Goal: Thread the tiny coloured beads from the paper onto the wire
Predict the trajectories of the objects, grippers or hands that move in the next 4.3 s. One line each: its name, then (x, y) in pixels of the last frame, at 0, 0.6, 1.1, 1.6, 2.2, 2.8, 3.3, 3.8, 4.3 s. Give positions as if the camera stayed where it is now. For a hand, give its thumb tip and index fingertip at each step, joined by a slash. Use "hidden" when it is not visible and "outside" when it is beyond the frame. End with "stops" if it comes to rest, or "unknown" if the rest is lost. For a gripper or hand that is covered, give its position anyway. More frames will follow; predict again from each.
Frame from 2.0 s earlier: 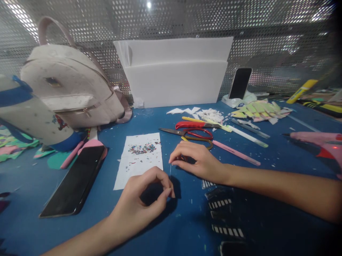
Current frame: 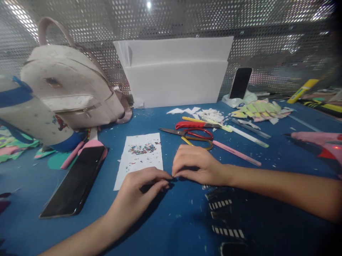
thin beaded wire: (173, 179) (172, 180) (172, 177) (172, 177) (174, 176) (178, 182) (178, 183) (182, 177) (183, 178)
left hand: (165, 181)/(172, 181) (166, 183)/(172, 189) (165, 182)/(172, 187) (167, 186)/(173, 192) (167, 190)/(174, 196) (171, 208)/(182, 211) stops
right hand: (177, 175)/(176, 178) (175, 174)/(175, 175) (175, 173)/(174, 173) (175, 171)/(171, 170) (175, 170)/(174, 170) (174, 163)/(172, 167) (175, 161)/(173, 166) (176, 158)/(171, 159) (177, 157)/(170, 157)

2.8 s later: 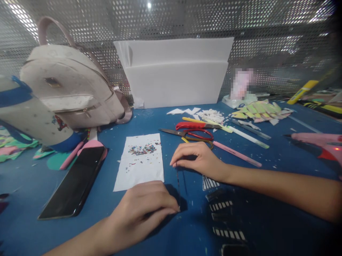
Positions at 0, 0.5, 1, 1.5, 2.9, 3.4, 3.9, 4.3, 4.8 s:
thin beaded wire: (178, 183) (178, 184) (182, 178) (183, 179) (174, 186) (175, 173) (179, 167) (182, 169) (182, 174)
left hand: (171, 209)/(183, 213) (171, 208)/(183, 213) (171, 210)/(184, 216) (171, 208)/(184, 214) (167, 194)/(178, 197) (162, 182)/(170, 186) (161, 182)/(170, 175) (166, 184)/(178, 171) (169, 191)/(184, 180)
right hand: (175, 164)/(172, 168) (175, 162)/(174, 167) (176, 158)/(171, 160) (177, 158)/(171, 158) (176, 185)/(171, 183) (175, 163)/(174, 165) (176, 154)/(176, 153) (176, 161)/(177, 159) (176, 165)/(178, 164)

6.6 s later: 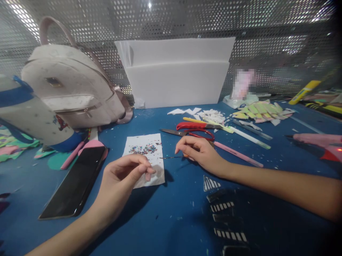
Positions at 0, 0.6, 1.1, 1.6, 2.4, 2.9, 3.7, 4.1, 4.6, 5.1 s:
thin beaded wire: (167, 157) (171, 163) (168, 174) (167, 172) (175, 177) stops
left hand: (146, 165)/(148, 169) (149, 173)/(157, 177) (159, 184)/(168, 182) (164, 189)/(173, 188) (161, 222)/(159, 218) (157, 172)/(159, 175) stops
right hand: (180, 146)/(179, 155) (180, 147)/(177, 153) (177, 177)/(168, 168) (175, 176)/(173, 176) (176, 157)/(177, 159) (177, 161)/(177, 162) (176, 163)/(177, 165) (176, 165)/(177, 166) stops

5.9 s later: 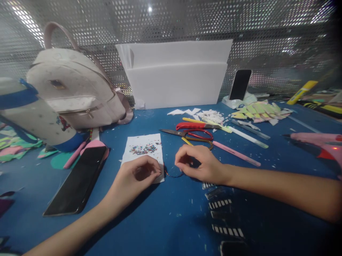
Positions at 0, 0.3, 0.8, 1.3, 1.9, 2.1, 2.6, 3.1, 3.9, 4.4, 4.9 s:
thin beaded wire: (174, 176) (174, 177) (174, 176) (174, 176) (173, 177) (174, 177) (172, 176) (172, 185) (181, 173) (171, 181) (172, 179)
left hand: (159, 172)/(160, 174) (162, 176)/(162, 178) (163, 177)/(162, 179) (163, 177)/(163, 179) (161, 174)/(163, 176) (161, 173)/(163, 176) (163, 177)/(166, 178) (170, 184)/(163, 181) (174, 190)/(179, 196) (168, 182)/(166, 185) (170, 185)/(169, 189)
right hand: (178, 166)/(178, 166) (177, 167)/(178, 167) (177, 167)/(178, 166) (176, 166)/(177, 166) (176, 168)/(177, 169) (176, 170)/(176, 171) (174, 174)/(174, 174) (176, 188)/(172, 185) (179, 155)/(179, 156) (175, 193)/(174, 188) (174, 180)/(173, 180)

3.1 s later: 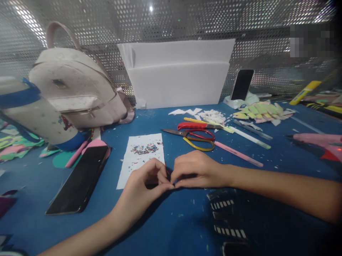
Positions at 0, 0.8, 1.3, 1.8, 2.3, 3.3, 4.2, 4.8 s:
thin beaded wire: (174, 185) (183, 173) (173, 181) (174, 179) (175, 168) (176, 168) (173, 175) (180, 176)
left hand: (172, 184)/(165, 181) (176, 191)/(181, 196) (170, 182)/(168, 185) (172, 185)/(171, 189) (175, 191)/(174, 196) (175, 191)/(173, 197) (171, 184)/(169, 188) (170, 183)/(169, 188)
right hand: (178, 189)/(174, 186) (182, 155)/(181, 156) (178, 193)/(176, 188) (176, 180)/(175, 180) (175, 162)/(176, 164) (175, 159)/(178, 162) (178, 187)/(175, 180) (180, 199)/(177, 185)

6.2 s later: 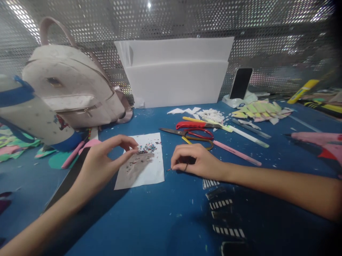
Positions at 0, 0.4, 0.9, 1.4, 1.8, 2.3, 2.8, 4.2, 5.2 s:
thin beaded wire: (183, 169) (182, 170) (182, 170) (187, 177) (187, 176) (186, 178) (172, 172) stops
left hand: (136, 152)/(136, 150) (142, 160)/(144, 162) (141, 159)/(141, 161) (162, 180)/(162, 181) (162, 182)/(163, 179) (161, 182)/(165, 168) (161, 181)/(165, 163) (160, 178)/(162, 161) (160, 178)/(162, 162)
right hand: (173, 170)/(174, 170) (173, 170)/(174, 171) (173, 170)/(174, 170) (175, 174)/(175, 176) (177, 170)/(177, 173) (178, 169)/(178, 174) (177, 169)/(181, 174) stops

